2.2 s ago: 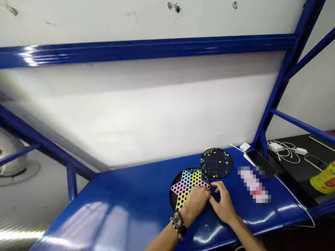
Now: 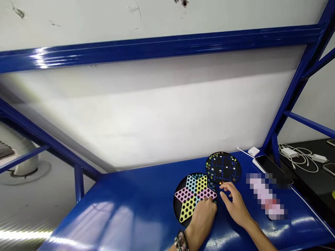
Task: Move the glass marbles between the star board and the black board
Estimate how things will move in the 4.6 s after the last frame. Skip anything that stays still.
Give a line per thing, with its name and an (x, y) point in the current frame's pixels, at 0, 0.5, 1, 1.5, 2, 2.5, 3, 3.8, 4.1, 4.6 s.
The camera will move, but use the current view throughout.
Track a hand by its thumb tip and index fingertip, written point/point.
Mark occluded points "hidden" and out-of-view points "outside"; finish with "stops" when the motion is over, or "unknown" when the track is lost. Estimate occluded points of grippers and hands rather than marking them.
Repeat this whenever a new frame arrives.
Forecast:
left hand: (208, 210)/(212, 213) (203, 213)/(209, 213) (201, 217)/(204, 219) (214, 192)/(216, 189) (206, 208)/(208, 204) (210, 201)/(212, 200) (205, 187)/(207, 184) (209, 187)/(207, 189) (216, 177)/(216, 174) (209, 190)/(208, 191)
right hand: (222, 191)/(219, 189) (216, 205)/(213, 207) (210, 206)/(210, 209) (229, 182)/(225, 181) (230, 185)/(229, 184) (218, 196)/(216, 196) (231, 177)/(227, 170) (230, 188)/(228, 186) stops

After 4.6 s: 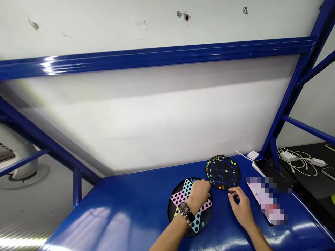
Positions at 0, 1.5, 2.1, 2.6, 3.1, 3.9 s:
left hand: (209, 194)/(209, 195) (208, 190)/(209, 190) (205, 191)/(206, 188) (216, 181)/(217, 179) (191, 178)/(193, 176) (195, 181)/(196, 177)

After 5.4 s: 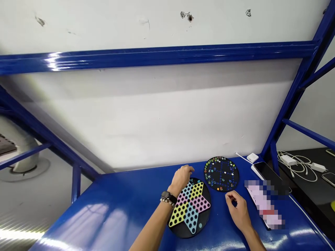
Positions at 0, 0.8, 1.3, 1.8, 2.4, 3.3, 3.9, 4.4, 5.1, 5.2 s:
left hand: (191, 172)/(195, 172) (194, 182)/(192, 182) (196, 178)/(193, 180) (212, 178)/(210, 178) (198, 182)/(199, 180) (195, 181)/(196, 180) (213, 180)/(214, 178) (183, 184)/(181, 177) (186, 218)/(179, 194) (187, 218)/(179, 194)
right hand: (226, 195)/(225, 202) (226, 195)/(225, 201) (225, 195)/(224, 202) (226, 195)/(225, 202) (225, 195)/(225, 202) (225, 195)/(225, 202) (225, 195)/(224, 202) (225, 195)/(224, 200) (229, 183)/(227, 178) (229, 182)/(227, 181)

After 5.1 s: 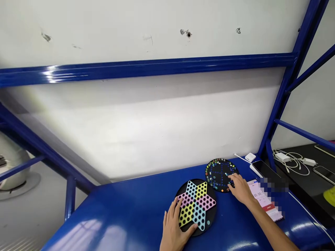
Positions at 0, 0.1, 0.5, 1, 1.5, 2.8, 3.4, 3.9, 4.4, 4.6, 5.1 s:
right hand: (231, 183)/(228, 179) (230, 182)/(228, 182) (231, 170)/(231, 170) (226, 173)/(224, 171) (218, 180)/(216, 175) (210, 175)/(212, 177) (212, 185)/(209, 187) (219, 183)/(216, 183) (234, 169)/(233, 170) (233, 159)/(231, 162) (214, 166)/(214, 164)

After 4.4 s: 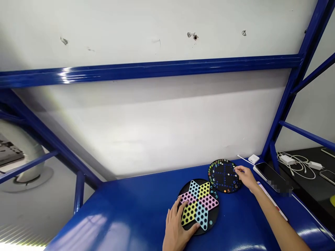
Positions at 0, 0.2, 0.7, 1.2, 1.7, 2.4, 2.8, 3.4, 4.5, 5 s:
right hand: (236, 170)/(235, 171) (235, 160)/(233, 162) (217, 167)/(216, 165) (211, 188)/(210, 186) (215, 193)/(208, 190) (232, 181)/(231, 183) (227, 169)/(226, 172) (219, 170)/(217, 173) (215, 186)/(214, 184) unknown

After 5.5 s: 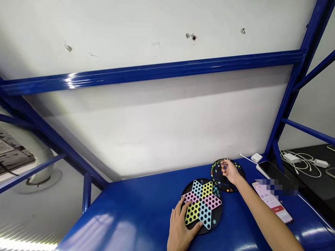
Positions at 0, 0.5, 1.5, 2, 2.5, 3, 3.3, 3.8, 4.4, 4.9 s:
right hand: (221, 160)/(221, 166) (220, 164)/(220, 165) (210, 171)/(210, 174) (202, 181)/(200, 181) (240, 167)/(239, 166) (228, 172)/(226, 172) (203, 178)/(203, 181) (213, 182)/(209, 179) (236, 165)/(234, 162) (241, 167)/(238, 165)

